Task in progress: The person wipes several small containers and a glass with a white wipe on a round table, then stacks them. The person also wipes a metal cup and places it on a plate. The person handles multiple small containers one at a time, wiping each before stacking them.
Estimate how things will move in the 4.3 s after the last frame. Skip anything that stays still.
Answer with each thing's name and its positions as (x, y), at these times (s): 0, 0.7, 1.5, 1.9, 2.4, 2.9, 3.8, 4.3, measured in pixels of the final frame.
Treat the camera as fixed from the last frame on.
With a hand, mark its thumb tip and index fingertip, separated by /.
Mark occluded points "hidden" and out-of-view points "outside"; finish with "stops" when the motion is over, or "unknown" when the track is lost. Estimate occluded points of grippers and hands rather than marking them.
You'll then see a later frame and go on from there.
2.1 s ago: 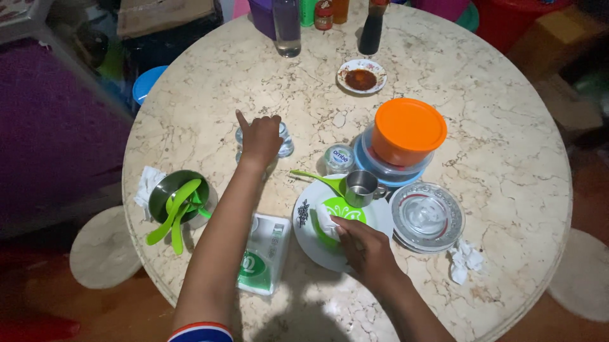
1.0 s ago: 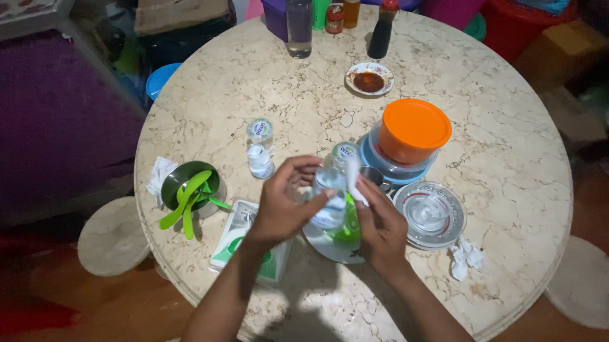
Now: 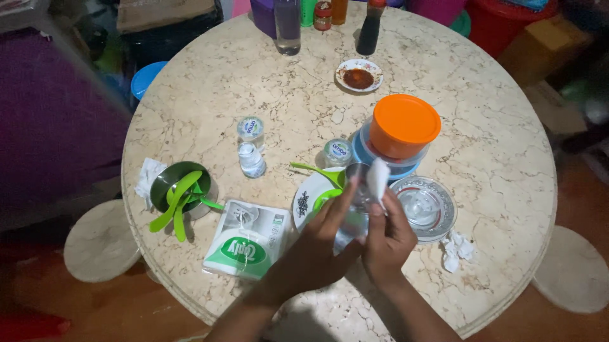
white wipe: (378, 181) (330, 201) (358, 198) (316, 221) (340, 219) (358, 188) (341, 215) hidden
small clear jar with white paper inside: (353, 219) (334, 234) (323, 210) (314, 199) (315, 196) (321, 202) (316, 215) (333, 229)
left hand: (363, 238)/(356, 181) (341, 227)/(335, 213) (331, 216)/(328, 188) (303, 200)/(302, 181) (324, 200)/(315, 167) (337, 205)/(321, 187) (323, 206)/(322, 183) (326, 214)/(334, 187)
right hand: (376, 207)/(376, 191) (341, 221)/(332, 200) (357, 230)/(355, 210) (324, 255)/(316, 230) (332, 252)/(329, 220) (353, 230)/(343, 205) (345, 230)/(343, 221) (335, 243)/(335, 219)

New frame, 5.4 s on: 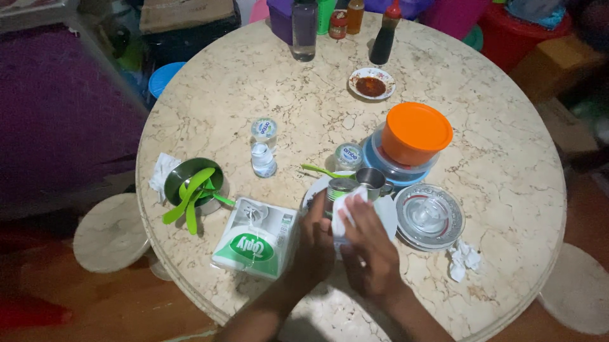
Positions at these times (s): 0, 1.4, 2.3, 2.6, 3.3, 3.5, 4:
white wipe: (346, 209) (371, 194) (361, 219) (336, 221) (342, 211) (350, 207) (349, 224)
small clear jar with white paper inside: (341, 209) (348, 225) (332, 212) (317, 201) (319, 200) (326, 204) (323, 210)
left hand: (322, 218)/(343, 187) (344, 221)/(344, 208) (332, 207)/(342, 195) (309, 194)/(321, 181) (322, 199)/(324, 183) (324, 201)/(327, 187) (343, 211)/(328, 194)
right hand: (347, 250)/(341, 214) (371, 216)/(353, 213) (364, 223)/(356, 214) (343, 244)/(337, 227) (340, 233)/(342, 218) (352, 222)/(350, 210) (351, 229)/(351, 213)

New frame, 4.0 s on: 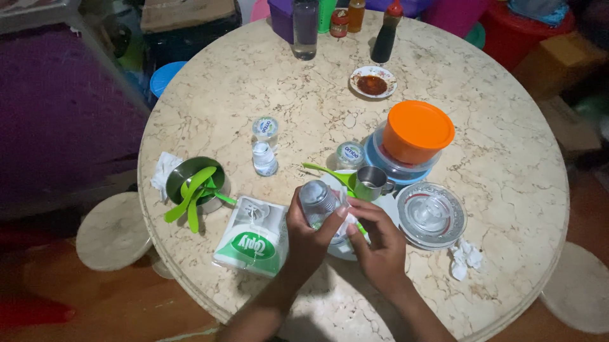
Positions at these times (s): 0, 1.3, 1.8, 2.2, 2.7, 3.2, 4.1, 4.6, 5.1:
white wipe: (348, 223) (362, 215) (355, 221) (350, 221) (343, 221) (336, 218) (337, 213) (347, 206) (337, 253)
small clear jar with white paper inside: (322, 210) (341, 212) (327, 215) (336, 230) (320, 212) (314, 219) (335, 238) (333, 227) (316, 230)
left hand: (342, 210)/(327, 194) (342, 222)/(336, 194) (341, 222)/(335, 193) (326, 215)/(346, 199) (317, 210)/(319, 187) (316, 204)/(329, 198) (357, 239)/(348, 231) (346, 222)/(334, 209) (340, 239)/(313, 210)
right hand: (350, 228)/(350, 212) (340, 226)/(348, 214) (350, 229)/(337, 222) (317, 260)/(331, 229) (330, 244)/(338, 208) (343, 230)/(333, 218) (344, 224)/(338, 207) (353, 208)/(340, 215) (334, 229)/(324, 232)

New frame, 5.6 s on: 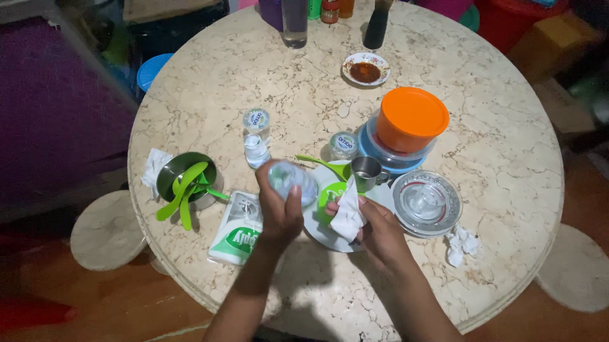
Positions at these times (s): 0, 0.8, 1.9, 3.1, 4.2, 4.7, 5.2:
white wipe: (347, 213) (334, 209) (338, 213) (340, 218) (328, 224) (333, 216) (375, 174)
small clear jar with white paper inside: (291, 183) (315, 110) (334, 120) (345, 120) (336, 118) stops
sealed Ombe water cup: (256, 123) (256, 123) (256, 123) (256, 123) (256, 123) (262, 112) (320, 135)
left hand: (296, 186)/(281, 164) (317, 113)/(309, 101) (330, 119)/(327, 117) (338, 118)/(325, 118) (269, 130)/(237, 111) (272, 119)/(248, 100) (332, 160)/(308, 113)
right hand: (354, 199)/(335, 198) (343, 202)/(330, 206) (346, 203)/(330, 208) (349, 204)/(333, 207) (331, 211)/(334, 213) (338, 206)/(338, 206) (381, 197)/(385, 172)

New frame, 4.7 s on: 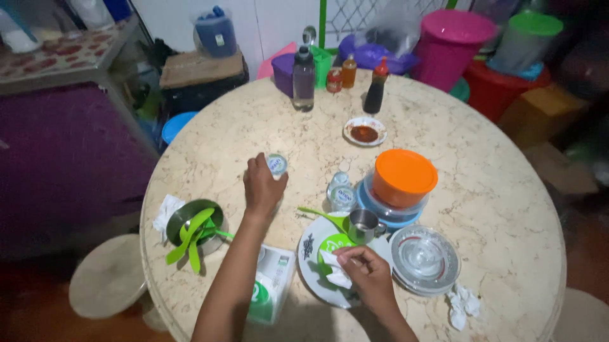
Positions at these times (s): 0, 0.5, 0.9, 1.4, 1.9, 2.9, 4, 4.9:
white wipe: (336, 269) (376, 229) (418, 207) (340, 209) (349, 185) (353, 188) (345, 189) (353, 190)
sealed Ombe water cup: (275, 167) (325, 193) (347, 216) (339, 211) (345, 211) (348, 212) (342, 213) (344, 219)
left hand: (284, 174)/(264, 157) (335, 215)/(315, 174) (367, 243)/(341, 183) (359, 235)/(334, 184) (357, 228)/(339, 193) (351, 229)/(347, 191) (345, 228)/(346, 194) (346, 237)/(340, 194)
right hand: (341, 259)/(341, 259) (381, 252)/(385, 228) (420, 229)/(442, 212) (354, 239)/(347, 215) (355, 225)/(351, 199) (353, 229)/(352, 200) (349, 224)/(347, 201) (354, 223)/(357, 201)

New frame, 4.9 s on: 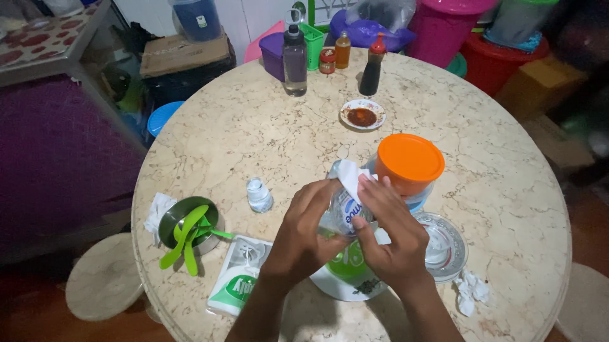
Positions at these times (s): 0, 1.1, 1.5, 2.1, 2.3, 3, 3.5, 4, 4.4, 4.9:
white wipe: (353, 180) (340, 191) (333, 205) (338, 207) (345, 195) (356, 188) (346, 202) (352, 196) (362, 199) (381, 200)
sealed Ombe water cup: (344, 211) (338, 210) (330, 195) (333, 195) (331, 200) (336, 193) (334, 195) (334, 195) (327, 198) (340, 207)
left hand: (348, 229)/(339, 184) (347, 227)/(344, 186) (336, 222)/(325, 169) (326, 226)/(328, 167) (350, 219)/(325, 166) (326, 193)/(330, 162) (321, 195)/(334, 167) (323, 199)/(331, 166) (338, 208)/(325, 178) (339, 202)/(343, 181)
right hand: (356, 215)/(358, 191) (351, 225)/(347, 199) (344, 225)/(341, 212) (340, 234)/(336, 218) (357, 221)/(352, 208) (357, 216)/(352, 204) (347, 240)/(337, 218) (349, 229)/(345, 211) (351, 234)/(347, 205) (372, 214)/(369, 210)

